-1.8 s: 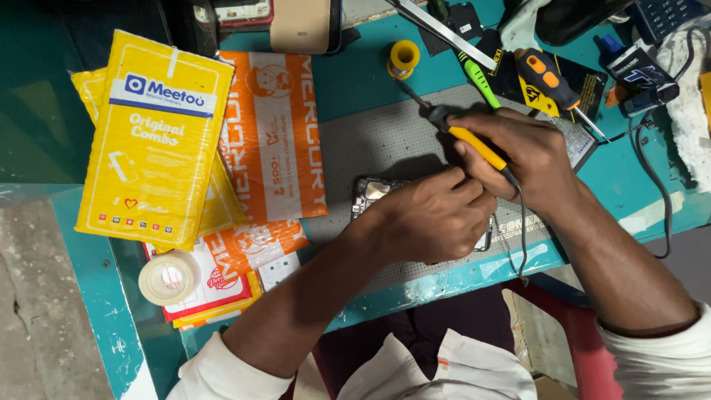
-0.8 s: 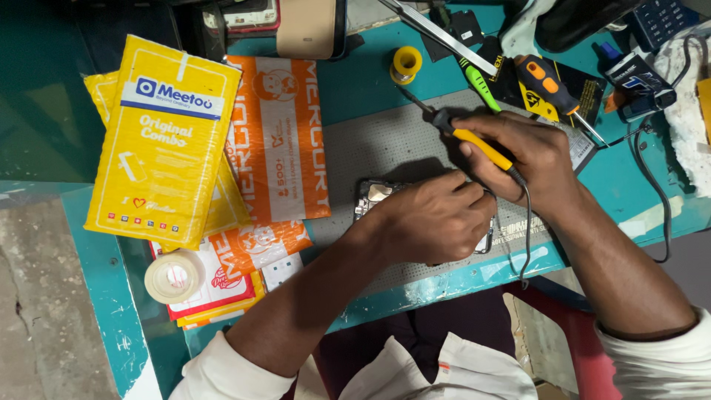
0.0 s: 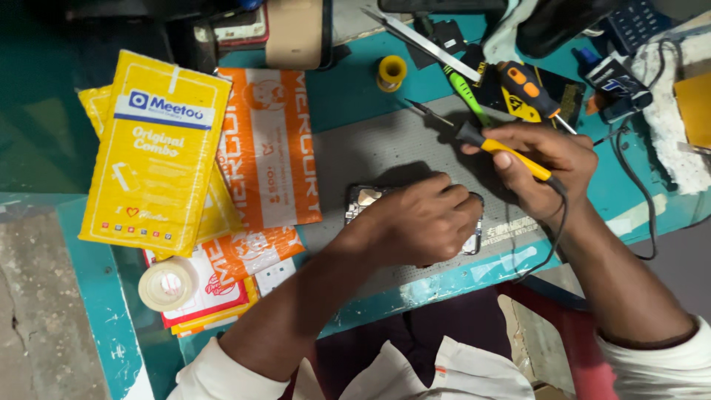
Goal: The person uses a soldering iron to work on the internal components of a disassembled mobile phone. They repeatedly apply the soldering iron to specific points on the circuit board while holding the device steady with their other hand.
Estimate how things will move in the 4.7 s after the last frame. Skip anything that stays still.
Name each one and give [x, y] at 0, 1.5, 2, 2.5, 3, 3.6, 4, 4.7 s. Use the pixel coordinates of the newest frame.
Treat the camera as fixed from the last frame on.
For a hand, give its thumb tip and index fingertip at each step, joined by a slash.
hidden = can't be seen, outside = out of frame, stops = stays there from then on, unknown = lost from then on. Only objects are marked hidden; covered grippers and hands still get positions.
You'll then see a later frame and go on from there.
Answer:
yellow-handled soldering iron: [489, 144] [560, 280] [556, 275] [554, 276] [553, 273] [563, 276] [594, 273] [554, 281]
left hand: [459, 227]/[452, 223] [441, 249]/[440, 242] [437, 241]/[430, 237] [443, 233]/[429, 238] [439, 235]/[428, 237] [440, 233]/[426, 237] [451, 267]/[445, 263] [451, 286]/[461, 276]
right hand: [494, 148]/[491, 134] [570, 279]/[561, 264] [562, 276]/[554, 259] [562, 277]/[552, 260] [559, 274]/[551, 257] [572, 275]/[565, 259] [599, 282]/[590, 260] [536, 283]/[549, 264]

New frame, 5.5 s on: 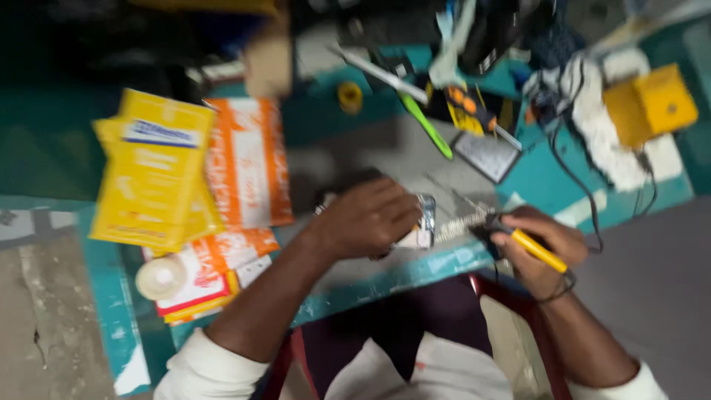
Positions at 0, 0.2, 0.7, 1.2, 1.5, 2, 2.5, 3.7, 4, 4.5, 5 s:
yellow-handled soldering iron: [515, 234] [506, 241] [495, 264] stops
left hand: [399, 230]/[411, 215] [398, 230]/[406, 217] [395, 236]/[398, 227] [402, 238]/[392, 235] stops
right hand: [497, 234]/[511, 217] [488, 238]/[499, 222] [474, 254]/[484, 247] [473, 262]/[483, 257] stops

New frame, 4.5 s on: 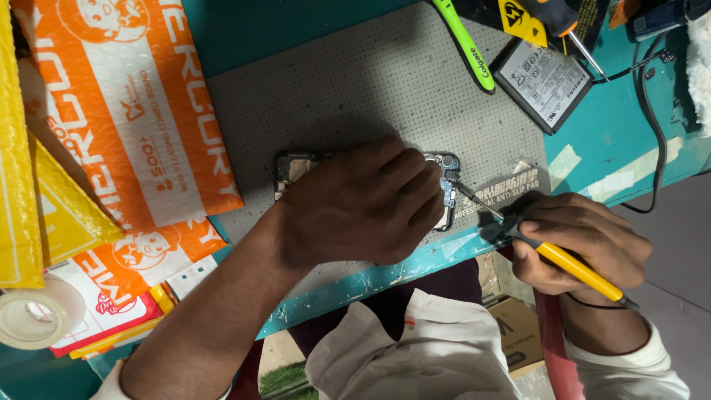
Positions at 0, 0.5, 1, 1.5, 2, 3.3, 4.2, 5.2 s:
left hand: [422, 187]/[398, 192] [421, 187]/[402, 189] [421, 188]/[396, 192] [418, 181]/[402, 177] [419, 182]/[401, 183] [421, 184]/[406, 180] [424, 186]/[402, 185] [427, 195]/[409, 186]

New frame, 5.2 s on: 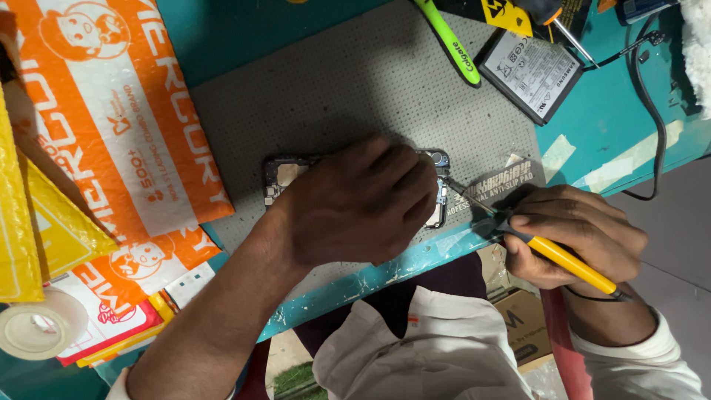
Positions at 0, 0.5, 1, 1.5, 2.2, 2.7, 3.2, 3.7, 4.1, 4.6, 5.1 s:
yellow-handled soldering iron: [534, 242] [536, 242] [537, 239] [551, 240] [530, 250] [530, 245] [559, 245] [573, 223] [562, 243] [556, 243] [555, 242]
left hand: [419, 193]/[400, 186] [414, 191]/[397, 186] [411, 190]/[398, 182] [404, 194]/[446, 171] [406, 200]/[425, 199] [419, 197]/[432, 192] [451, 219]/[451, 199] [419, 205]/[414, 160] [427, 243]/[424, 192] [423, 235]/[425, 192] [428, 222]/[435, 190]
right hand: [503, 225]/[525, 214] [504, 227]/[525, 216] [507, 224]/[527, 213] [519, 216]/[537, 208] [505, 233]/[523, 223] [508, 229]/[526, 220] [535, 226]/[555, 214] [552, 203]/[570, 195] [538, 223]/[554, 214] [525, 226]/[542, 214] [525, 226]/[542, 214]

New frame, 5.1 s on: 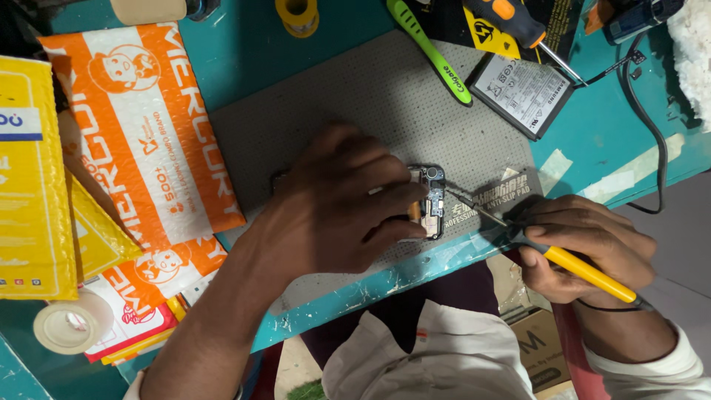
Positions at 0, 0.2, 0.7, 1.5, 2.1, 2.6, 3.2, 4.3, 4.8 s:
left hand: [415, 231]/[418, 198] [402, 215]/[415, 199] [399, 198]/[413, 188] [411, 195]/[408, 191] [413, 195]/[419, 189] [424, 194]/[416, 193] [438, 193]/[423, 189] [398, 219]/[407, 202] [395, 217]/[403, 202]

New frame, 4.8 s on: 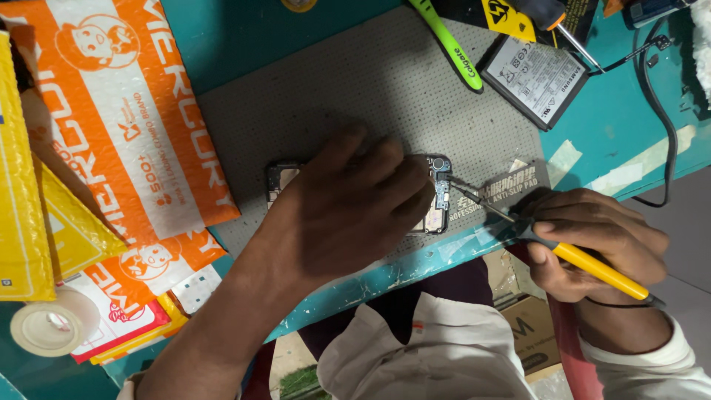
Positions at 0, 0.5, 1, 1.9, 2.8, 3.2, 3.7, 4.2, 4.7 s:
yellow-handled soldering iron: [559, 249] [546, 248] [544, 248] [540, 252] [537, 253] [537, 254] stops
left hand: [402, 205]/[411, 189] [403, 207]/[406, 189] [407, 204]/[401, 193] [411, 202]/[399, 195] [409, 203]/[399, 192] [407, 201]/[396, 197] stops
right hand: [522, 232]/[540, 220] [516, 228]/[533, 217] [513, 229]/[527, 219] [509, 233]/[522, 224] [502, 236]/[521, 226] [504, 237]/[521, 228] stops

